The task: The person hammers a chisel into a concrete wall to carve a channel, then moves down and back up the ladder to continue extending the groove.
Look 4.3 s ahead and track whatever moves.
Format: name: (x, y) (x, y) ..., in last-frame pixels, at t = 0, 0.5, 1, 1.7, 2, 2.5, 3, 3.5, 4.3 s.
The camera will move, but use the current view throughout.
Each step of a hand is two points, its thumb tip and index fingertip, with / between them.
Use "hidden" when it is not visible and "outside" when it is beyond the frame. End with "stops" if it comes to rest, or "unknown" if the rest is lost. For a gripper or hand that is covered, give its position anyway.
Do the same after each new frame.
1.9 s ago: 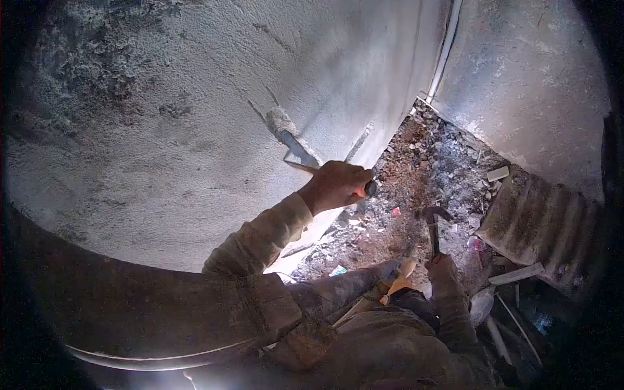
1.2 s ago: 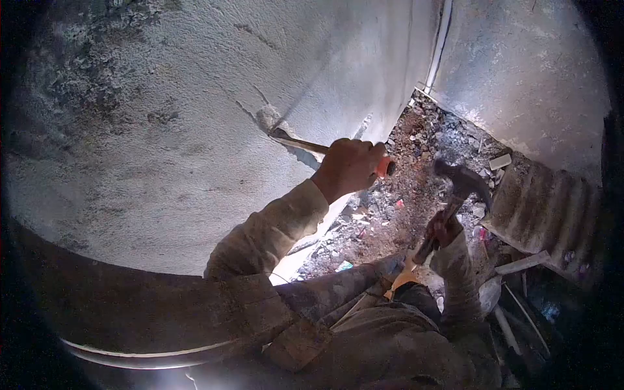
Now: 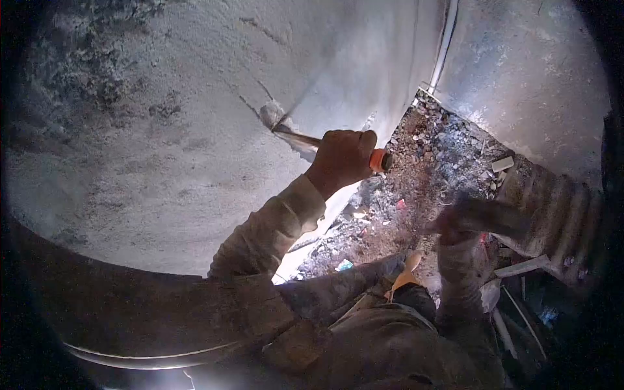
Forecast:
steel chisel with orange grip: (316, 142) (310, 142) (305, 144) (295, 142) (295, 143) (284, 141) (299, 162) (314, 162) (320, 177)
claw hammer: (474, 220) (451, 193) (454, 181) (457, 183) (415, 195) (485, 203) (432, 226) (451, 291) (448, 288)
left hand: (373, 158)/(365, 149) (370, 161)/(363, 148) (362, 168)/(354, 157) (353, 165)/(345, 154) (353, 164)/(345, 153) (341, 169)/(333, 155) (334, 197)/(332, 191) (345, 194)/(348, 187) (340, 207)/(345, 204)
right hand: (461, 219)/(454, 214) (445, 214)/(434, 210) (435, 218)/(436, 200) (450, 210)/(444, 212) (415, 213)/(409, 210) (431, 213)/(424, 204) (437, 247)/(440, 236) (446, 312)/(450, 309) (445, 306)/(450, 306)

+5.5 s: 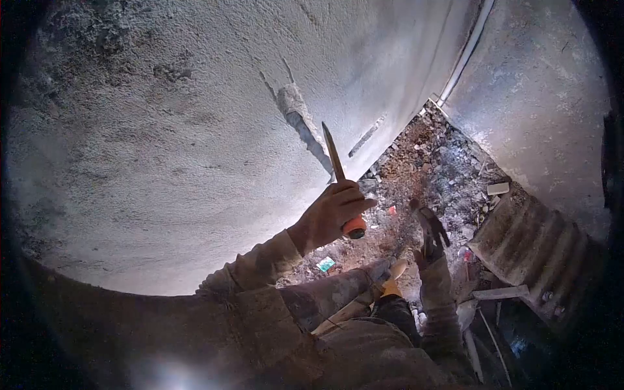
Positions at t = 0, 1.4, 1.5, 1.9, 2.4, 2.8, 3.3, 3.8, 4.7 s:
steel chisel with orange grip: (339, 174) (332, 161) (332, 163) (328, 161) (322, 155) (331, 173) (339, 154) (334, 151) (329, 252)
claw hammer: (429, 234) (428, 287) (404, 262) (416, 264) (399, 228) (421, 245) (414, 243) (421, 239) hidden
left hand: (362, 228)/(371, 203) (365, 213)/(366, 198) (363, 213)/(364, 199) (362, 213)/(361, 202) (359, 204)/(354, 191) (357, 216)/(353, 205) (363, 187)/(373, 172) (356, 186)/(365, 174) (327, 261)/(329, 255)
right hand: (418, 262)/(424, 253) (392, 255)/(402, 255) (395, 256)/(399, 255) (402, 250)/(404, 248) (405, 234)/(404, 227) (414, 262)/(421, 258) (405, 258)/(409, 256) (404, 247)/(407, 245) (419, 341)/(424, 339)

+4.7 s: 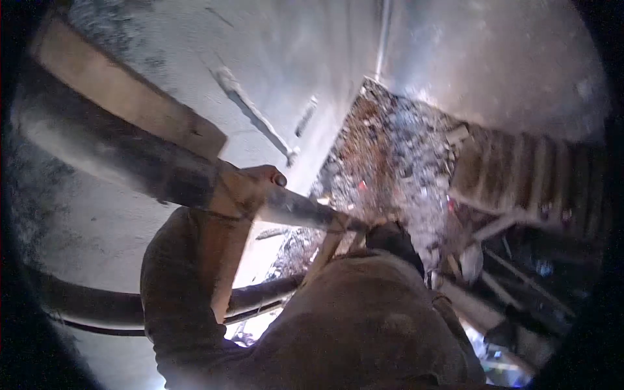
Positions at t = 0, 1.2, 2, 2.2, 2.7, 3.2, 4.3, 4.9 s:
steel chisel with orange grip: (279, 179) (290, 85) (231, 67) (229, 69) (231, 69) (231, 70) (231, 73) (236, 78)
claw hammer: hidden hidden (382, 168) (378, 153) (377, 121) (371, 117) (347, 111) (441, 101)
left hand: (280, 188)/(280, 182) (308, 100)/(297, 95) (279, 73)/(274, 69) (276, 77)/(273, 67) (276, 80)/(275, 69) (276, 82)/(274, 70) (277, 84)/(272, 73) (280, 91)/(277, 79)
right hand: (417, 269)/(422, 267) (420, 245)/(427, 243) (390, 185)/(397, 181) (382, 174)/(391, 174) (372, 154)/(385, 157) (370, 149)/(385, 150) (351, 136)/(354, 131) (380, 117)/(376, 118)

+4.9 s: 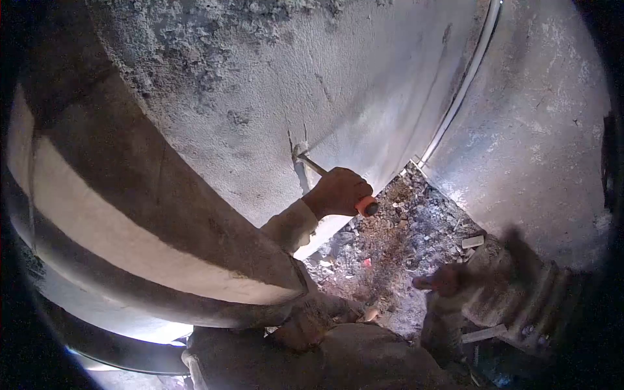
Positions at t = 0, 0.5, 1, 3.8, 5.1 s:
steel chisel with orange grip: (322, 173) (315, 178) (328, 178) (318, 154) (313, 151)
claw hammer: (487, 275) (471, 275) (450, 279) (480, 224) (537, 240)
left hand: (360, 209)/(363, 197) (345, 207)/(347, 199) (362, 219)/(361, 210) (373, 181)/(370, 169) (370, 163)/(366, 154)
right hand: (435, 270)/(431, 266) (439, 268)/(436, 267) (429, 281)/(429, 281) (439, 250)/(437, 248) (470, 246)/(473, 232)

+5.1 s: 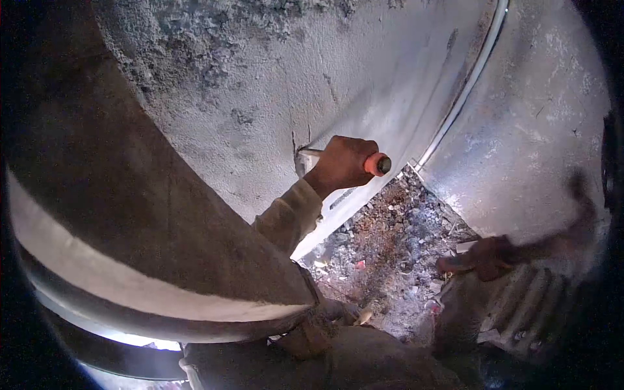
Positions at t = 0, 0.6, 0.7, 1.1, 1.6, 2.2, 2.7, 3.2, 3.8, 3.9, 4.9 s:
steel chisel with orange grip: (318, 153) (367, 153) (365, 153) (359, 139) (359, 137) (354, 134) (350, 130) (351, 131) (354, 134) (350, 135) (354, 139)
claw hammer: (536, 249) (421, 200) (447, 193) (434, 176) (500, 179) (419, 178) (432, 180) (488, 178) (421, 170) (407, 187) (539, 204)
left hand: (376, 168)/(372, 159) (370, 156)/(368, 151) (370, 156)/(367, 150) (369, 147)/(366, 142) (370, 145)/(364, 141) (365, 142)/(361, 138) (360, 139)/(355, 135) (358, 142)/(355, 135) (363, 144)/(358, 139) (364, 143)/(360, 138) (360, 147)/(358, 143)
right hand: (470, 253)/(474, 240) (397, 251)/(406, 250) (416, 239)/(423, 236) (427, 230)/(431, 233) (449, 214)/(460, 202) (422, 235)/(427, 232) (426, 237)/(429, 235) (450, 224)/(451, 218) (412, 234)/(417, 232) (411, 241)/(417, 240) (478, 230)/(481, 238)

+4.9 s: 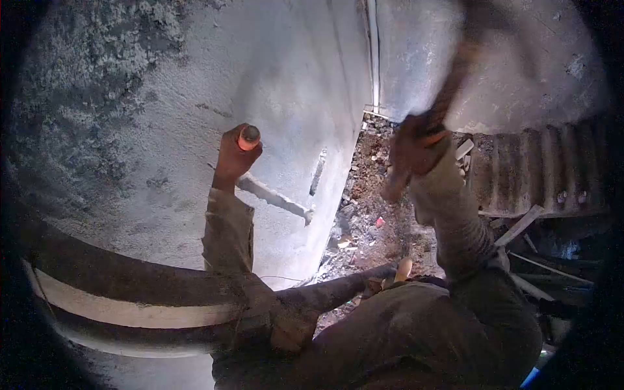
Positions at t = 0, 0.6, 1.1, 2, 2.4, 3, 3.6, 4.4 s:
steel chisel with orange grip: (249, 139) (275, 193) (276, 186) (313, 233) (336, 251) (322, 236) (275, 183) (274, 181)
claw hammer: (454, 80) (414, 225) (442, 244) (411, 250) (414, 259) (406, 250) (378, 210) (375, 198)
left hand: (259, 142)/(254, 140) (308, 206)/(304, 203) (322, 202)/(320, 194) (331, 232)/(326, 231) (347, 256)/(344, 250) (326, 239)/(327, 229) (316, 192)/(316, 186) (313, 192)/(316, 185)
right hand: (390, 154)/(402, 159) (417, 248)/(420, 246) (442, 264)/(445, 263) (420, 266)/(423, 265) (421, 272)/(426, 271) (416, 267)/(419, 265) (384, 235)/(384, 235) (377, 217)/(376, 221)

